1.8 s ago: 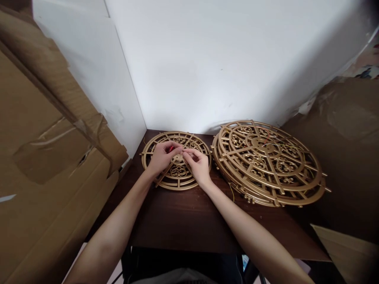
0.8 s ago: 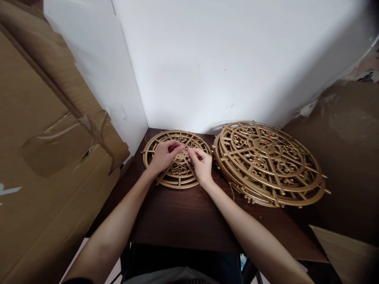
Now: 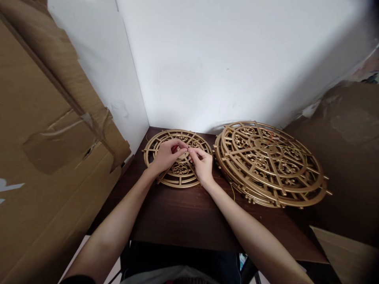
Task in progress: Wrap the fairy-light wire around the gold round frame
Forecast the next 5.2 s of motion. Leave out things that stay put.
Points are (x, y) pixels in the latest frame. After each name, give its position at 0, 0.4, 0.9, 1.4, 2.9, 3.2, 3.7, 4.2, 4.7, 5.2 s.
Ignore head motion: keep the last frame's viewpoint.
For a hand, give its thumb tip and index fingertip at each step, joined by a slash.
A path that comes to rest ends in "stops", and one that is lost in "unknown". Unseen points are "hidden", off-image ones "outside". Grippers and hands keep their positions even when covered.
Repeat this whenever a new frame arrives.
left hand: (187, 150)/(187, 150) (185, 148)/(185, 149) (186, 148)/(185, 151) (185, 148)/(185, 150) (186, 149)/(186, 150) (186, 149)/(185, 151) (185, 148)/(183, 151) (185, 148)/(183, 151) (185, 148)/(183, 150) (176, 141)/(178, 138)

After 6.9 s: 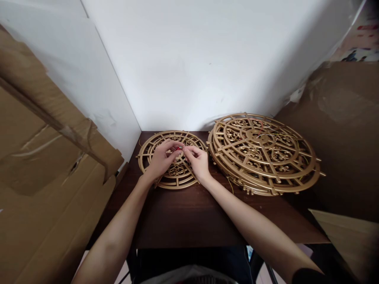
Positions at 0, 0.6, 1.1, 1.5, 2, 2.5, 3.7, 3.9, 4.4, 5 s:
red lighter: (176, 148) (174, 147) (164, 156) (163, 154) (164, 155) (169, 159) (161, 154) (163, 156) (177, 155) (170, 150)
thin gold wire: (183, 148) (180, 150) (172, 158) (167, 165) (167, 165) (171, 169) (183, 151) (183, 149) (188, 152) (180, 148)
left hand: (181, 152)/(185, 147) (181, 149)/(180, 145) (166, 140)/(164, 138) (161, 141)/(161, 141) (162, 140)/(161, 141) (167, 142)/(165, 141) (165, 138)/(164, 135) (170, 140)/(169, 137) (186, 155)/(189, 154) (180, 147)/(181, 149)
right hand: (183, 149)/(182, 151) (181, 153)/(180, 151) (175, 160)/(173, 160) (169, 166)/(168, 168) (170, 167)/(170, 169) (171, 167)/(174, 174) (184, 151)/(182, 155) (185, 148)/(182, 154) (194, 144)/(192, 150) (178, 156)/(177, 153)

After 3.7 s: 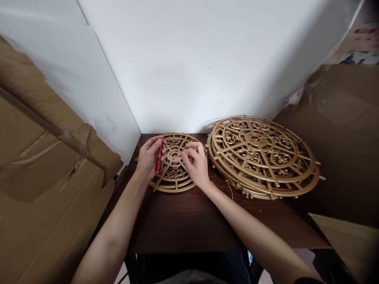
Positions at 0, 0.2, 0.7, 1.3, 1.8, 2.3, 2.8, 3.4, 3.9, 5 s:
red lighter: (160, 157) (162, 159) (176, 158) (169, 153) hidden hidden hidden hidden (174, 157) (170, 156)
left hand: (165, 141)/(163, 138) (169, 143)/(168, 140) (186, 158)/(188, 157) (179, 150)/(180, 152) (175, 153)/(177, 144) (176, 156)/(181, 154) (177, 153)/(180, 155) (182, 157)/(185, 159) (182, 158)/(181, 159) (175, 160)/(178, 153)
right hand: (183, 154)/(182, 158) (184, 151)/(182, 157) (193, 147)/(191, 153) (177, 158)/(176, 156) (180, 154)/(183, 153) (182, 154)/(179, 154) (181, 155)/(177, 153) (182, 153)/(179, 156) (183, 152)/(180, 155) (186, 151)/(182, 151)

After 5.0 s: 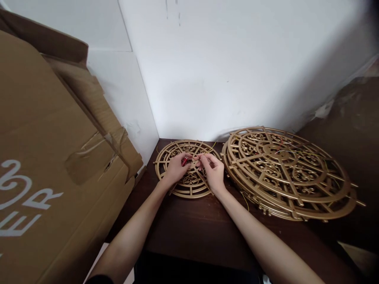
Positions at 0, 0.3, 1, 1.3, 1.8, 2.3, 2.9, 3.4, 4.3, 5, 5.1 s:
red lighter: (185, 160) (183, 159) (180, 163) (183, 160) (183, 159) (181, 164) (183, 159) (185, 158) (190, 159) (193, 158) (194, 157)
thin gold wire: (202, 155) (204, 152) (194, 157) (195, 157) (195, 158) (194, 157) (196, 158) (197, 158) stops
left hand: (189, 165)/(193, 159) (194, 159)/(195, 154) (192, 151)/(191, 147) (196, 156)/(194, 155) (195, 155)/(194, 156) (195, 155)/(192, 155) (196, 158)/(195, 156) (198, 161)/(196, 154) (199, 159)/(194, 155) (200, 161)/(198, 157) (200, 161)/(198, 158)
right hand: (202, 157)/(198, 157) (205, 154)/(201, 154) (196, 160)/(192, 161) (196, 160)/(193, 162) (195, 161)/(193, 160) (196, 160)/(195, 161) (196, 159)/(196, 161) stops

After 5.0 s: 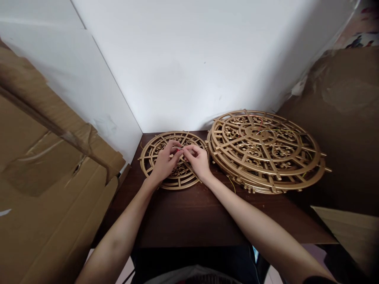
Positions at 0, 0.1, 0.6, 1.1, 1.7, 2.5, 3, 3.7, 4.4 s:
red lighter: (177, 150) (177, 149) (177, 150) (169, 158) (167, 163) (163, 158) (165, 157) (168, 158) (165, 156)
thin gold wire: (184, 149) (184, 149) (183, 150) (179, 149) (175, 152) (166, 168) (164, 169) (163, 169) (162, 167)
left hand: (184, 152)/(182, 149) (184, 152)/(182, 149) (184, 153)/(181, 151) (180, 148)/(175, 148) (172, 142)/(168, 144) (161, 143)/(161, 145) (163, 143)/(162, 145) (169, 142)/(164, 145) (166, 141)/(162, 144)
right hand: (182, 149)/(183, 151) (182, 149)/(183, 151) (182, 150)/(182, 152) (181, 151)/(181, 151) (180, 154)/(177, 155) (166, 172)/(164, 168) (167, 172)/(164, 169) (168, 173)/(162, 172) (167, 173)/(160, 171)

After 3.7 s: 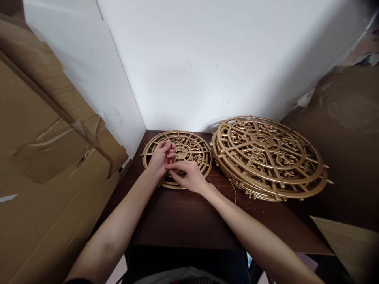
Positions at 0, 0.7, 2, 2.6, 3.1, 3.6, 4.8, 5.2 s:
left hand: (174, 140)/(169, 143) (171, 139)/(167, 141) (173, 142)/(170, 145) (165, 139)/(164, 142) (165, 140)/(164, 143) stops
right hand: (171, 172)/(165, 170) (170, 171)/(163, 168) (170, 173)/(165, 172) (169, 169)/(172, 170) (171, 171)/(175, 178) (168, 173)/(172, 177) (170, 171)/(175, 179) (172, 170)/(176, 178)

